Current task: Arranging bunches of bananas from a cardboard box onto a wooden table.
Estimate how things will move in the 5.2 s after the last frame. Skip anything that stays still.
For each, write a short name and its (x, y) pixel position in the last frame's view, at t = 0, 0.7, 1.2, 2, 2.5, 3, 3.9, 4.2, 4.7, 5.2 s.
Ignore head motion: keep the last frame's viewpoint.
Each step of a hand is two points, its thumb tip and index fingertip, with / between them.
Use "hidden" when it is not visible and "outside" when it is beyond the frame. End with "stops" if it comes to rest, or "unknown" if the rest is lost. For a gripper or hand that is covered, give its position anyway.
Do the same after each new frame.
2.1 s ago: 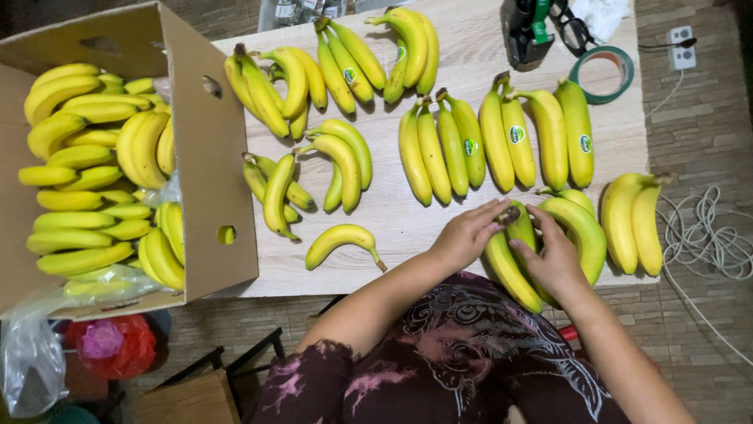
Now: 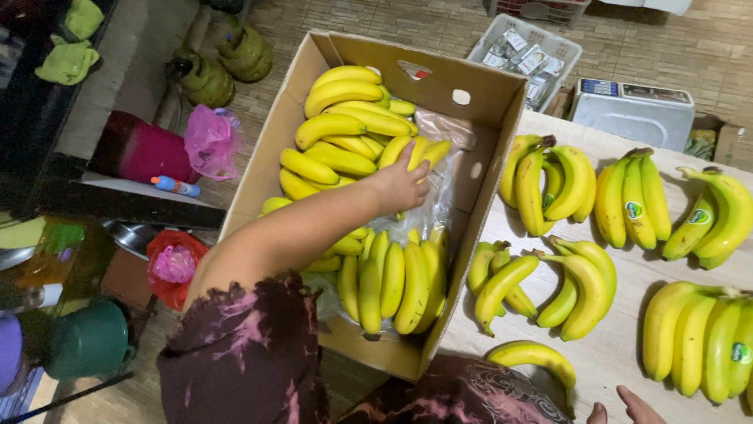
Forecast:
yellow banana bunch with dark crown: (414, 155) (478, 276) (545, 364) (558, 352) (587, 376) outside outside outside outside outside
left hand: (389, 207)/(427, 200) (395, 215)/(441, 209) (564, 347)/(585, 276) (553, 323)/(576, 256) (620, 333)/(628, 272) outside/(701, 409) outside outside outside outside

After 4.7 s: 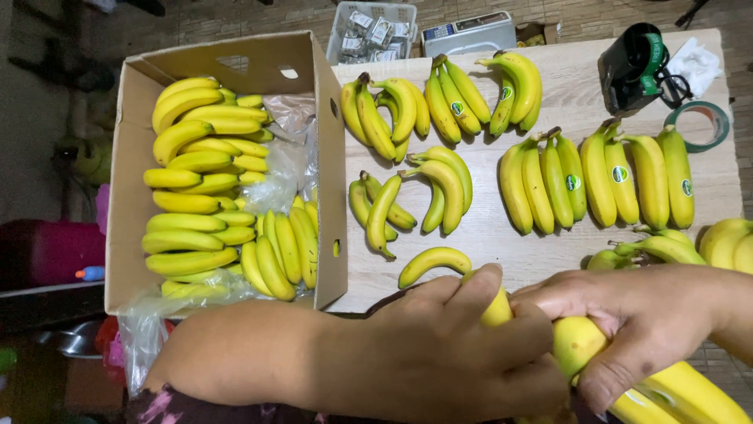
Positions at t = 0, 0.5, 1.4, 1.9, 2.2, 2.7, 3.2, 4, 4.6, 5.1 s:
yellow banana bunch with dark crown: (541, 336) (480, 286) (386, 244) (445, 231) (467, 221) (464, 240) (348, 231) (381, 255) (455, 261) (528, 298)
pair of yellow bananas: hidden (586, 361) (562, 290) (514, 261) stops
single yellow banana: hidden hidden hidden hidden hidden (574, 229) (536, 205) (432, 239) (405, 253) (405, 253)
left hand: (539, 346)/(532, 365) (519, 328)/(517, 342) (355, 206)/(362, 189) (419, 190)/(417, 176) (487, 201)/(471, 174) (484, 251)/(462, 210) (342, 204)/(322, 195) (346, 215)/(367, 200) (439, 220)/(444, 204) (519, 288)/(539, 285)
right hand: (586, 407)/(532, 370) (572, 407)/(518, 349) (537, 265)/(525, 244) (525, 250)/(530, 224) (458, 263)/(471, 223) (485, 284)/(487, 249) (558, 204)/(551, 200) (463, 246)/(459, 258) (456, 258)/(453, 226) (550, 304)/(553, 245)

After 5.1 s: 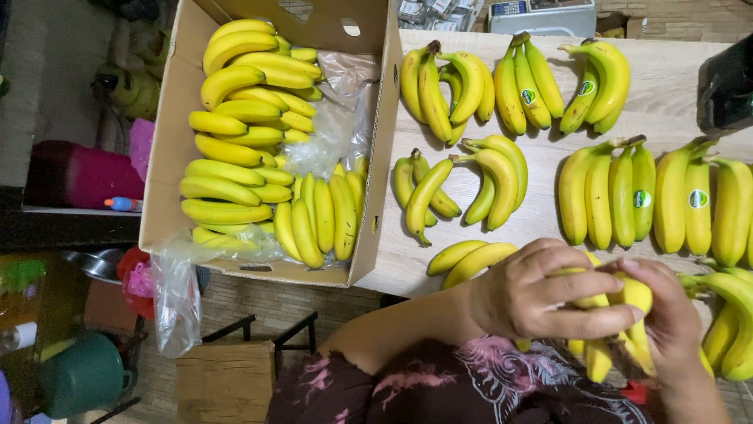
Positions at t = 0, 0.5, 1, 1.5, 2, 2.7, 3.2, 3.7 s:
yellow banana bunch with dark crown: (594, 318) (429, 246) (436, 280) (418, 292) (392, 302) (387, 312) (437, 282) (541, 269)
pair of yellow bananas: (586, 277) (586, 277) (586, 277) (586, 277) (586, 277) (586, 277) (586, 277) (632, 312)
single yellow banana: (635, 318) (612, 295) (597, 280) (551, 279) (488, 240) (408, 247) (433, 243) (433, 243)
left hand: (601, 310)/(626, 311) (452, 212)/(463, 205) (488, 259)/(475, 233) (440, 268)/(437, 251) (415, 269)/(405, 246) (370, 281)/(380, 255) (427, 222)/(430, 214) (551, 219)/(540, 217)

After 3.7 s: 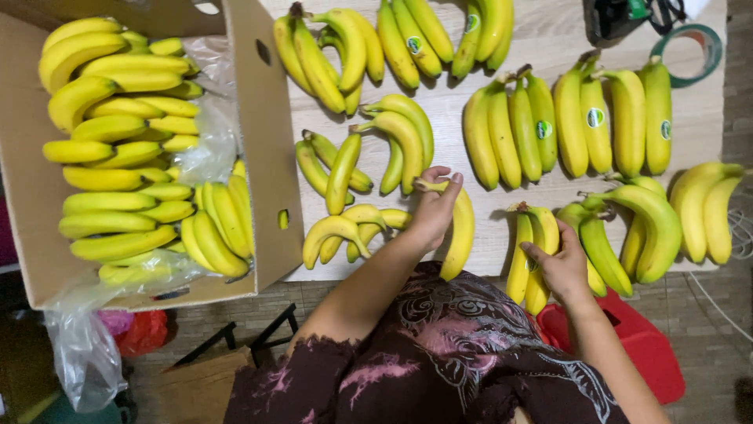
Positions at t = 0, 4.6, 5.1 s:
yellow banana bunch with dark crown: (459, 226) (436, 205) (436, 205)
left hand: (457, 175)/(449, 174) (58, 98)/(86, 130) (64, 88)/(94, 109)

